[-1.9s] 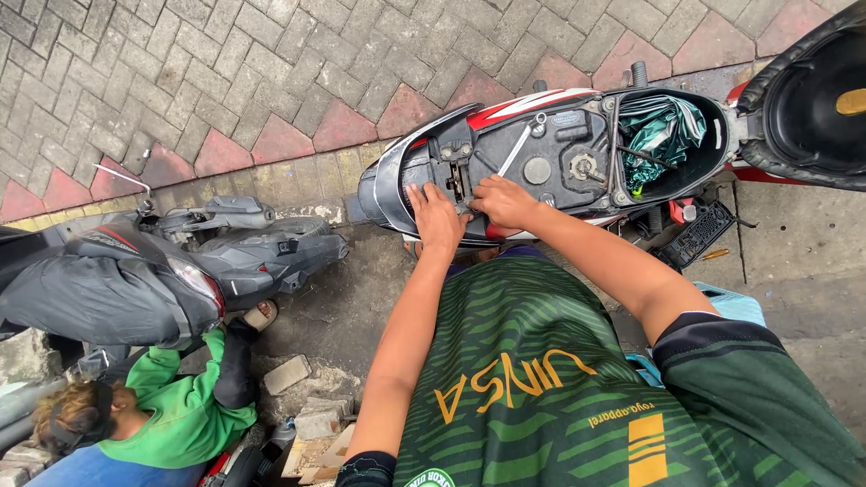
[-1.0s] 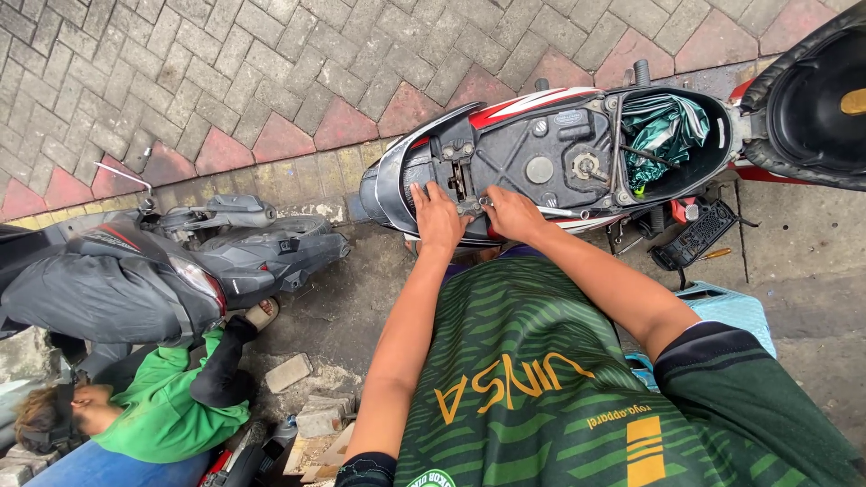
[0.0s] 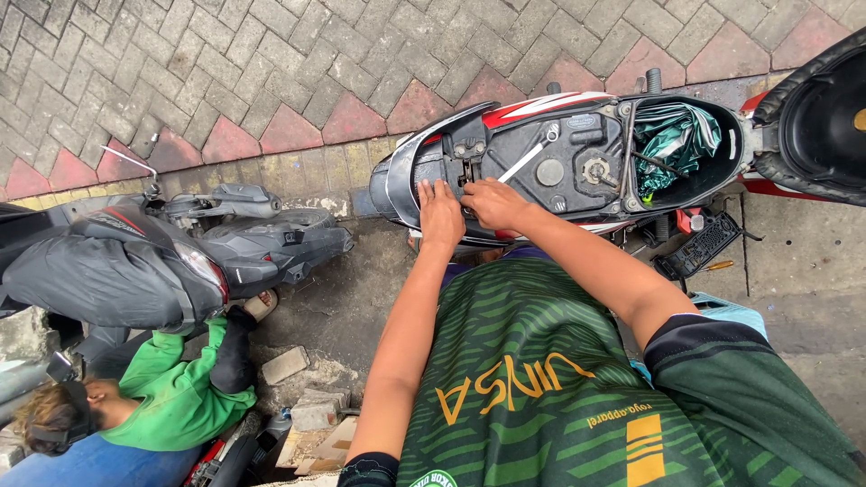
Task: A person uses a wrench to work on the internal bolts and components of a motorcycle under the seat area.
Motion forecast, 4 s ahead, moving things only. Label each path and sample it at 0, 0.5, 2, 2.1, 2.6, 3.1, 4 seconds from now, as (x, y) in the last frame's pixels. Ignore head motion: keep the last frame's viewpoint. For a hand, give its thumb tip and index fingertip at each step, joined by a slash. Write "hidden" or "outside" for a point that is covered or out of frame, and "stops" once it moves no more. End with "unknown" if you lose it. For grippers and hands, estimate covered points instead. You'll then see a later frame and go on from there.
silver ring wrench: (518, 165) hidden hidden hidden (518, 169) (524, 182) (515, 166)

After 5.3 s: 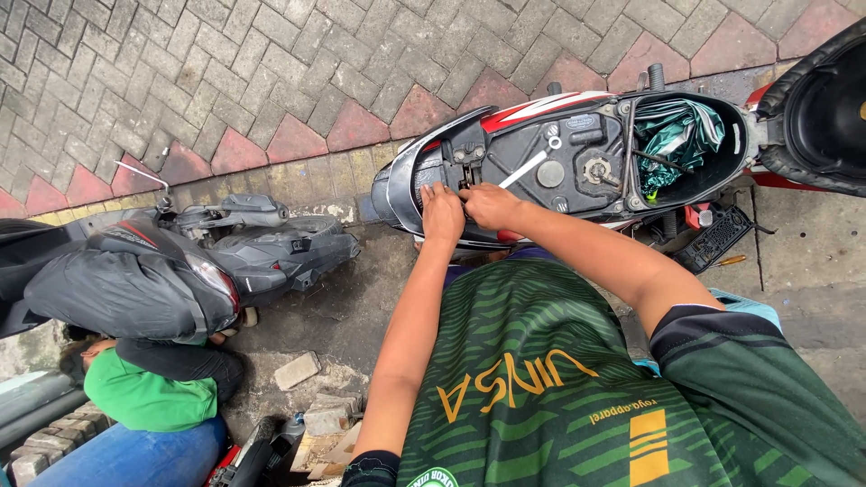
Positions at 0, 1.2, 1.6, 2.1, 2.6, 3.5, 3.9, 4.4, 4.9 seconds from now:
silver ring wrench: (518, 172) (499, 158) (523, 186) (471, 210) (510, 165) (530, 218) (538, 225) (512, 161) (463, 152)
right hand: (470, 210)/(478, 214) (465, 210)/(476, 212) (470, 212)/(478, 215) (475, 208)/(475, 201) (468, 217)/(475, 214) (496, 162)/(494, 156) (512, 184)/(513, 199) (472, 213)/(482, 207) (463, 208)/(470, 203)

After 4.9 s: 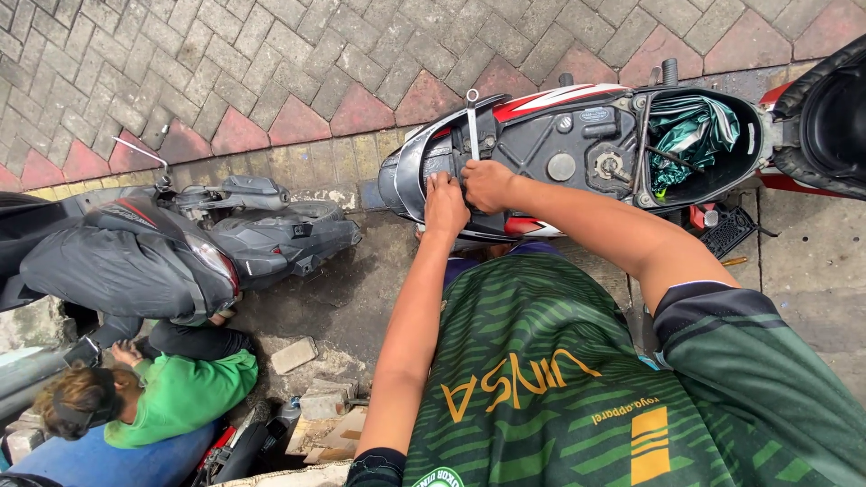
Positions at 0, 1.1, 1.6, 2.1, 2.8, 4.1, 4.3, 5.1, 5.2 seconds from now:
silver ring wrench: (474, 143) (489, 203) (522, 152) (496, 140) (504, 202) (539, 207) (496, 201) (521, 146) (508, 140)
right hand: (471, 200)/(478, 196) (484, 199)/(490, 205) (479, 203)/(486, 193) (475, 198)/(482, 193) (503, 197)/(508, 211) (478, 204)/(488, 211) (494, 202)/(502, 214) (481, 203)/(484, 195) (477, 205)/(480, 195)

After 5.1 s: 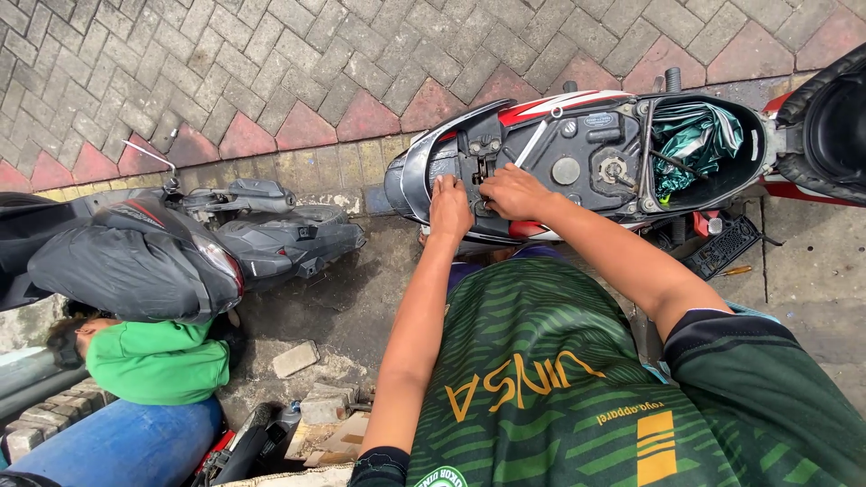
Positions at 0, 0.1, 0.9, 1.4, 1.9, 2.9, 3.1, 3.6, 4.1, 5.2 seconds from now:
silver ring wrench: (526, 150) (514, 145) (505, 147) (489, 206) (584, 242) (479, 259) (479, 281) (528, 283) (553, 222) (509, 212)
left hand: (461, 207)/(459, 185) (462, 206)/(459, 185) (458, 203)/(459, 186) (458, 206)/(458, 187) (435, 171)/(423, 142) (401, 210)/(395, 180) (383, 188)/(393, 174) (414, 224)/(395, 162) (420, 223)/(398, 161) (405, 204)/(401, 153)
right hand: (486, 206)/(490, 199) (483, 208)/(485, 198) (477, 209)/(481, 202) (488, 209)/(492, 204) (572, 188)/(572, 190) (476, 256)/(479, 249) (476, 279)/(481, 273) (503, 234)/(506, 224) (503, 209)/(502, 203) (510, 217)/(511, 209)

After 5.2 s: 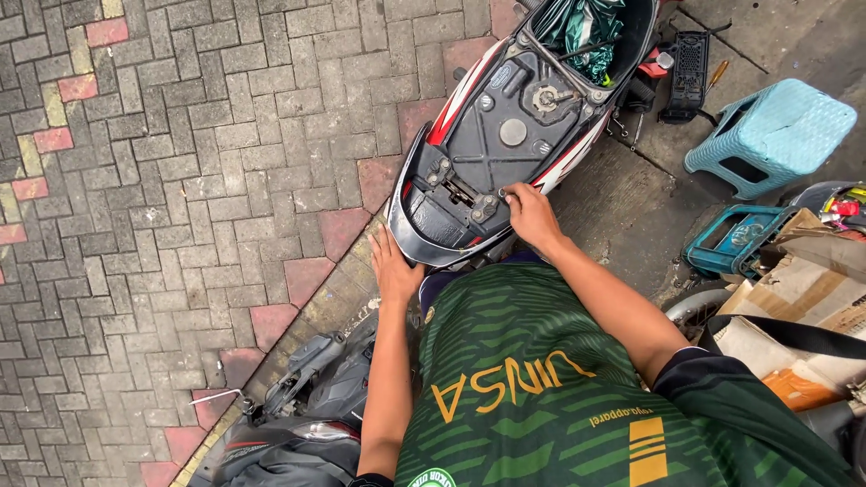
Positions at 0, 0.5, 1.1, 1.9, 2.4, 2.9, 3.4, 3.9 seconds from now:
silver ring wrench: (505, 195) (554, 178) (548, 181) (557, 189) (518, 150) (493, 202) (558, 180) (530, 153)
left hand: (425, 262)/(389, 228) (445, 237)/(382, 208) (445, 235)/(384, 209) (444, 235)/(384, 211) (443, 233)/(385, 210) (433, 244)/(389, 215) (440, 239)/(388, 212) (393, 217)/(388, 202)
right hand: (510, 198)/(504, 191) (500, 197)/(498, 196) (495, 199)/(491, 199) (503, 199)/(499, 197) (488, 199)/(491, 200) (493, 205)/(491, 199) (503, 201)/(501, 198) (489, 201)/(491, 202)

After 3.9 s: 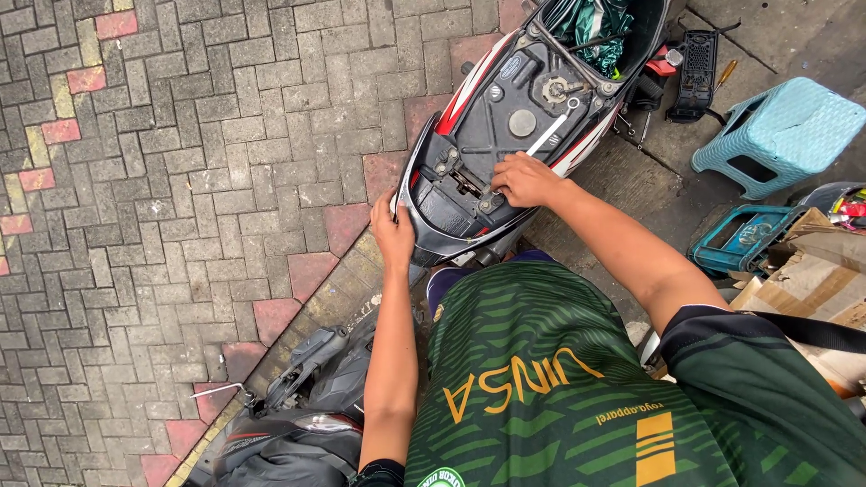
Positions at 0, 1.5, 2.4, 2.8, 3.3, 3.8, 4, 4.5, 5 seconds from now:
silver ring wrench: (539, 143) (551, 152) (545, 165) (556, 192) (523, 150) (547, 190) (543, 181) (532, 157) (488, 142)
left hand: (399, 204)/(395, 189) (465, 210)/(460, 199) stops
right hand: (496, 191)/(499, 192) (498, 188)/(499, 188) (495, 193)/(495, 187) (500, 197)/(495, 195) (484, 205)/(488, 204) (486, 205)/(483, 202) (486, 207)/(486, 201) (489, 202)/(487, 195) (480, 202)/(480, 201)

